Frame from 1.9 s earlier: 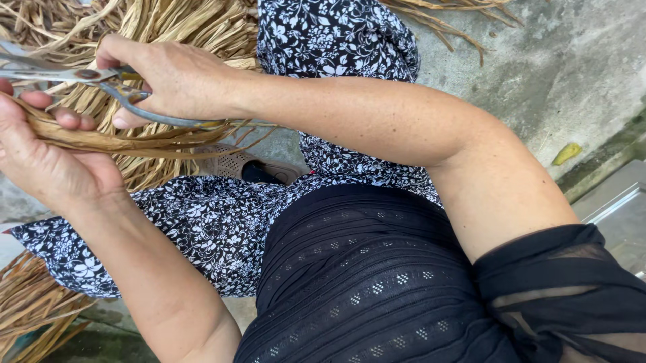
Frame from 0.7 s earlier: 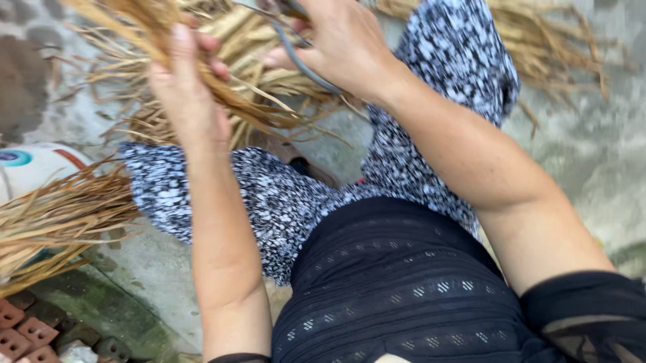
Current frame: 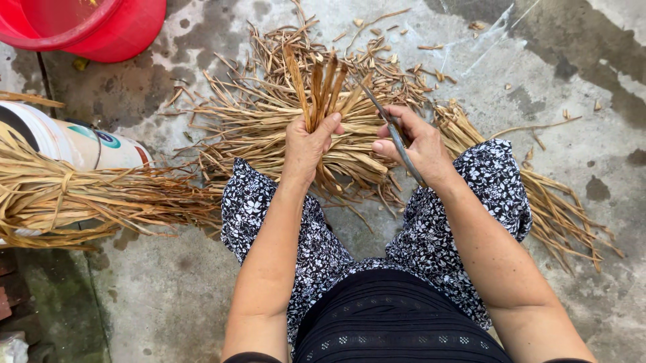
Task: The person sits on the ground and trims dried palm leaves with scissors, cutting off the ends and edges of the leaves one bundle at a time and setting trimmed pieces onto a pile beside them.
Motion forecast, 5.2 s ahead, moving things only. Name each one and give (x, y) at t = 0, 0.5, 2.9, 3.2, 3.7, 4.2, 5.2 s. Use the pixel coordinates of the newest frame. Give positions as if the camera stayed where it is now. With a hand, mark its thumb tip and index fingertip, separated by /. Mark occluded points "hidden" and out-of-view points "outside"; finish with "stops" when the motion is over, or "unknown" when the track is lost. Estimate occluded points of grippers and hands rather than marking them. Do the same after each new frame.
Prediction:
large metal scissors: (389, 121) (414, 100) (438, 133) (424, 131) (413, 127) (412, 126) (465, 148)
small bundle of dried leaves: (317, 116) (321, 107) (367, 137) (346, 118) (353, 113) (349, 112) hidden
left hand: (335, 117)/(336, 114) (343, 111)/(343, 96) (363, 117)/(370, 130) (363, 115)/(371, 122) (360, 118)/(364, 108) (360, 118)/(364, 107) unknown
right hand: (373, 148)/(381, 112) (396, 130)/(404, 103) (414, 143)/(424, 130) (405, 148)/(408, 118) (401, 153)/(405, 126) (402, 153)/(408, 125) (434, 142)/(444, 132)

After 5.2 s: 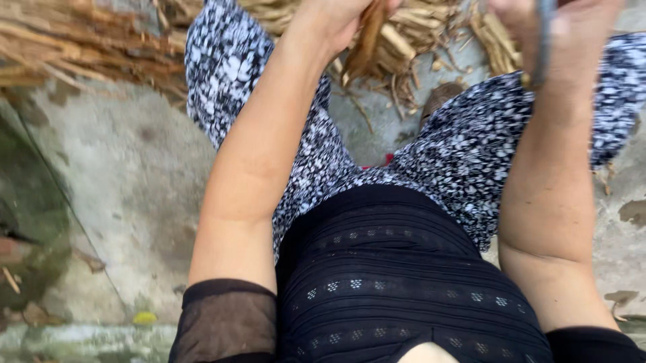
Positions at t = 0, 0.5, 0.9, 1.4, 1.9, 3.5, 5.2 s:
large metal scissors: (542, 35) (570, 41) (558, 2) outside outside outside outside
right hand: (500, 14)/(520, 1) (534, 5)/(527, 19) outside (442, 7)/outside outside outside outside

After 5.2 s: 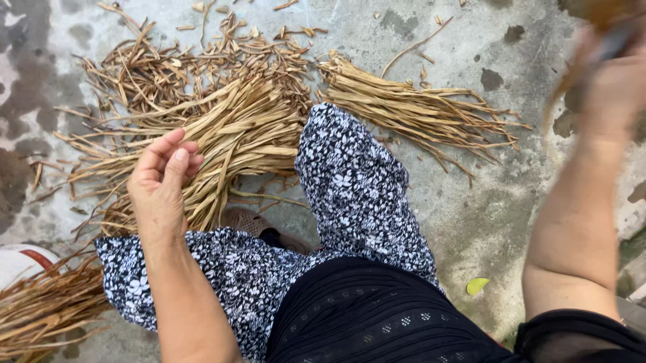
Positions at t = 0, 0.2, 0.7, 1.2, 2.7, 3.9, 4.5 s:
large metal scissors: (612, 42) (421, 66) (361, 76) (392, 6) (246, 20) (249, 29) (260, 14)
small bundle of dried leaves: (591, 45) (412, 61) (378, 80) hidden hidden hidden hidden
bundle of dried leaves: hidden hidden hidden hidden hidden (224, 108) (199, 111)
left hand: (182, 150)/(179, 134) (193, 143)/(189, 128) (207, 125)/(205, 114) (160, 86)/(155, 75) (232, 134)/(234, 128) (240, 117)/(251, 109) (203, 103)/(219, 91)
right hand: (582, 33)/(579, 18) (429, 71)/(429, 58) (371, 84)/(370, 69) (374, 21)/(376, 4) (231, 49)/(227, 33) (240, 84)/(236, 40) (234, 60)/(239, 24)

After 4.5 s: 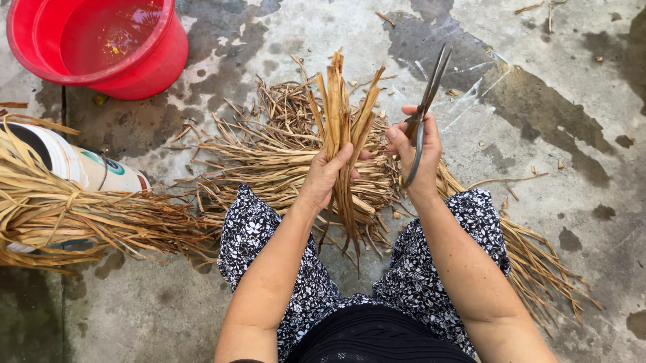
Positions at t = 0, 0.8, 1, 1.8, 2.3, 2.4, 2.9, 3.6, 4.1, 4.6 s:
large metal scissors: (420, 114) (404, 119) (394, 125) (360, 152) (360, 154) (360, 152) (369, 147) (409, 116) (386, 126) (389, 136)
bundle of dried leaves: (341, 149) (341, 153) (349, 154) (328, 146) (326, 146) (326, 146) (325, 147) (358, 162) (342, 152) (317, 144)
left hand: (349, 146)/(360, 144) (362, 158)/(360, 150) (368, 159)/(365, 150) (343, 143)/(344, 140) (341, 143)/(345, 142) (340, 142)/(345, 141) (334, 139)/(339, 138) (375, 172)/(375, 153) (357, 152)/(361, 140) (337, 143)/(336, 135)
right hand: (388, 132)/(402, 113) (374, 141)/(390, 118) (369, 144)/(383, 120) (343, 168)/(359, 139) (340, 169)/(356, 146) (340, 169)/(354, 147) (351, 160)/(359, 143) (381, 136)/(393, 117) (367, 147)/(374, 130) (372, 152)/(378, 126)

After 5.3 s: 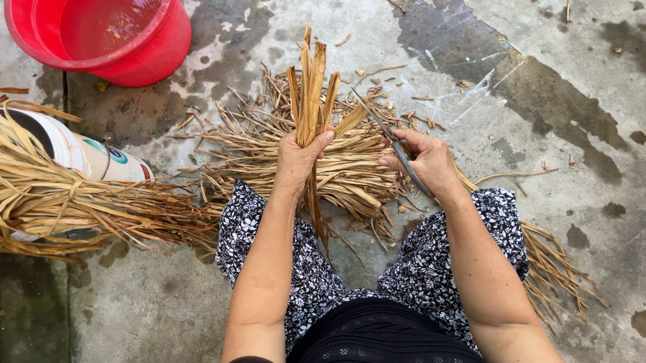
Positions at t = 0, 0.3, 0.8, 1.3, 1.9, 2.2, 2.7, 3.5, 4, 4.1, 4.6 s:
large metal scissors: (395, 143) (398, 140) (382, 150) (375, 138) (379, 136) (399, 125) (421, 116) (416, 113) (403, 124) (402, 125) (409, 124)
bundle of dried leaves: (310, 136) (312, 137) (320, 138) (338, 143) (338, 144) (341, 143) (359, 159) (356, 152) (347, 144) (335, 140) (354, 153)
left hand: (332, 135)/(331, 129) (332, 136)/(332, 130) (338, 132)/(340, 123) (354, 140)/(359, 138) (355, 141)/(360, 133) (357, 142)/(361, 134) (378, 161)/(371, 144) (373, 157)/(375, 147) (363, 148)/(362, 139) (354, 143)/(354, 135) (372, 158)/(371, 145)
right hand: (381, 163)/(385, 138) (383, 157)/(388, 140) (366, 164)/(373, 145) (357, 153)/(370, 134) (364, 149)/(370, 139) (377, 139)/(386, 126) (389, 132)/(405, 116) (385, 134)/(399, 116) (382, 139)/(392, 115) stops

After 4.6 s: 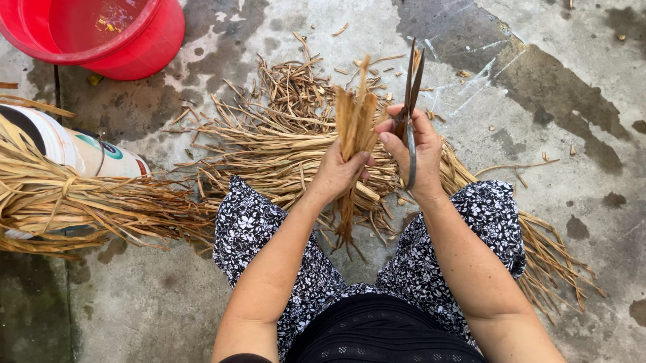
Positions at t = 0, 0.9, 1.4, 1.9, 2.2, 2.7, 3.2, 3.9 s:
large metal scissors: (408, 116) (423, 109) (389, 133) (405, 114) (423, 104) (431, 103) (387, 122) (382, 123)
bundle of dried leaves: (351, 146) (331, 137) (353, 151) (360, 154) (359, 153) (347, 145) stops
left hand: (369, 152)/(369, 138) (347, 132)/(347, 132) (369, 152)/(372, 143) (374, 162)/(368, 146) (373, 150)/(377, 143) (357, 142)/(362, 136) (364, 149)/(366, 140) (362, 154)/(366, 146)
right hand: (382, 133)/(392, 112) (391, 129)/(407, 108) (373, 144)/(383, 116) (376, 134)/(392, 109) (393, 122)/(403, 101) (395, 126)/(406, 104) (368, 144)/(374, 119) (365, 148)/(368, 125)

